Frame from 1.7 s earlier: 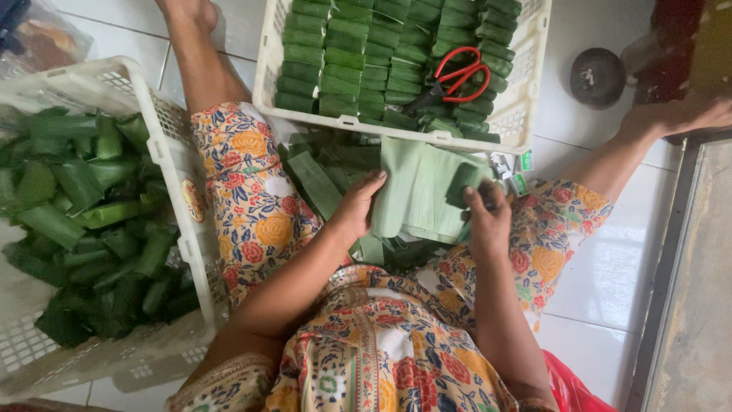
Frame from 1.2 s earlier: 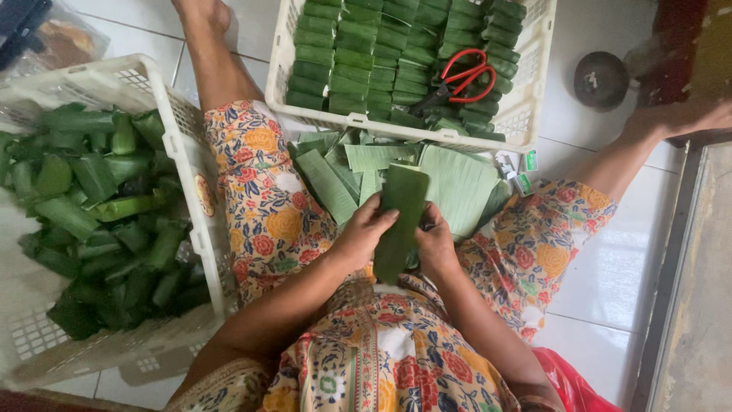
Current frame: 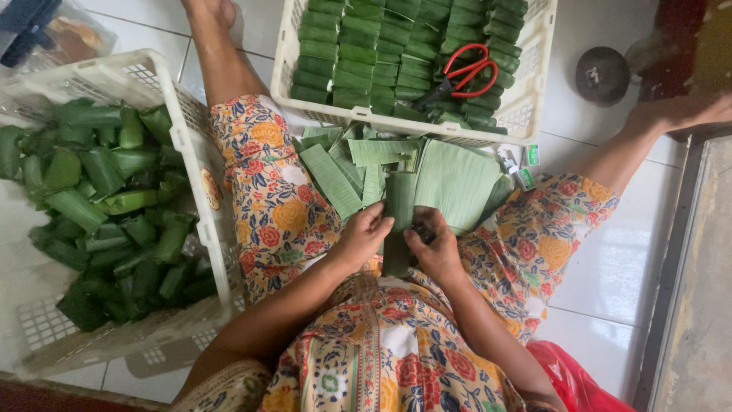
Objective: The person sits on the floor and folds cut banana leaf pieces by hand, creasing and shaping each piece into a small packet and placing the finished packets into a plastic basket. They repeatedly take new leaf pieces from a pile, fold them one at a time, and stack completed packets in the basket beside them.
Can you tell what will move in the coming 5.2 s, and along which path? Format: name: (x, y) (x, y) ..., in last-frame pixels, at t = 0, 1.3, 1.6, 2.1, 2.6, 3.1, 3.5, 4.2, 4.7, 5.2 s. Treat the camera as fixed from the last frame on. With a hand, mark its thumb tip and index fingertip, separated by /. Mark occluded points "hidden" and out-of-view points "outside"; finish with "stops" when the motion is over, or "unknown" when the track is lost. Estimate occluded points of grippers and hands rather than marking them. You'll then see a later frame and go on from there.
dark green banana leaf wrapper: (398, 220) (395, 259) (396, 260) (396, 253) (372, 260) (365, 273) (365, 262) (400, 219) (406, 253) (394, 266)
small teal stapler: (423, 232) (425, 233) (423, 237) (419, 243) (415, 250) (406, 253) (411, 246) (437, 263) (441, 259) (430, 245)
left hand: (394, 221)/(398, 206) (398, 219)/(400, 212) (403, 230)/(396, 214) (398, 209)/(406, 222) (397, 226)/(396, 227) (401, 243)/(392, 241) (393, 232)/(397, 230) (369, 203)/(393, 177) (408, 256)/(410, 224) (390, 244)/(394, 239)
right hand: (405, 230)/(413, 212) (406, 230)/(411, 226) (411, 230)/(410, 224) (423, 219)/(421, 219) (403, 259)/(415, 227) (397, 261)/(412, 250) (411, 251)/(414, 227) (427, 241)/(425, 222) (429, 238)/(430, 231) (410, 236)/(410, 233)

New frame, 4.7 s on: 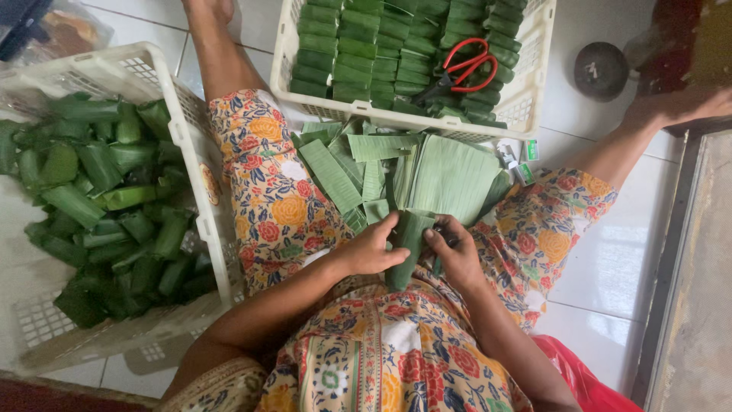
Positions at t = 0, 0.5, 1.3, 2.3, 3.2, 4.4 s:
dark green banana leaf wrapper: (406, 248) (394, 261) (395, 263) (379, 256) (273, 202) hidden
small teal stapler: (440, 254) (429, 240) (423, 249) (406, 254) (400, 215) hidden
green banana leaf strip: (331, 176) (331, 176) (331, 176) (331, 176) (331, 176) (397, 192)
left hand: (408, 251)/(410, 220) (390, 240)/(394, 234) (400, 245)/(393, 238) (391, 235)/(389, 234) (280, 199)/(278, 197) (391, 179)/(385, 194)
right hand: (429, 233)/(429, 226) (410, 231)/(409, 229) (406, 243)/(408, 239) (390, 265)/(402, 231) (386, 217)/(397, 210) (403, 195)/(401, 192)

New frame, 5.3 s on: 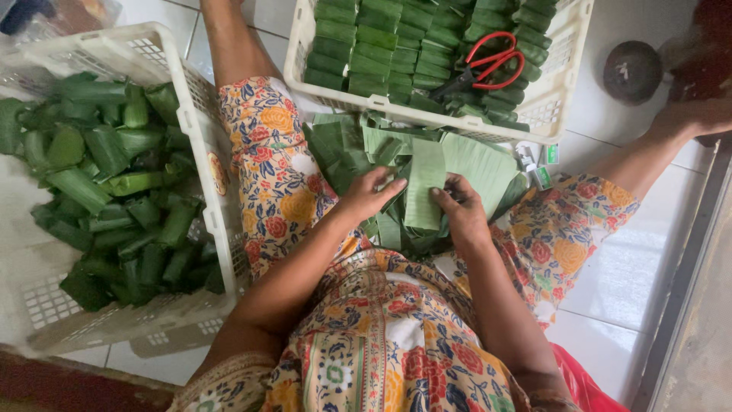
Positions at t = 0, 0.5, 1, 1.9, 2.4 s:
green banana leaf strip: (424, 184) (352, 161) (358, 166) (392, 191) (386, 174)
pale tapered banana leaf strip: hidden hidden (426, 222) (429, 200) (406, 199)
left hand: (400, 182)/(395, 169) (351, 151)/(357, 142) (358, 162)/(366, 152) (390, 182)/(395, 186) (400, 187)/(399, 183)
right hand: (436, 192)/(436, 181) (387, 244)/(405, 234) (434, 222)/(435, 214) (440, 194)/(437, 201) (424, 196)/(422, 200)

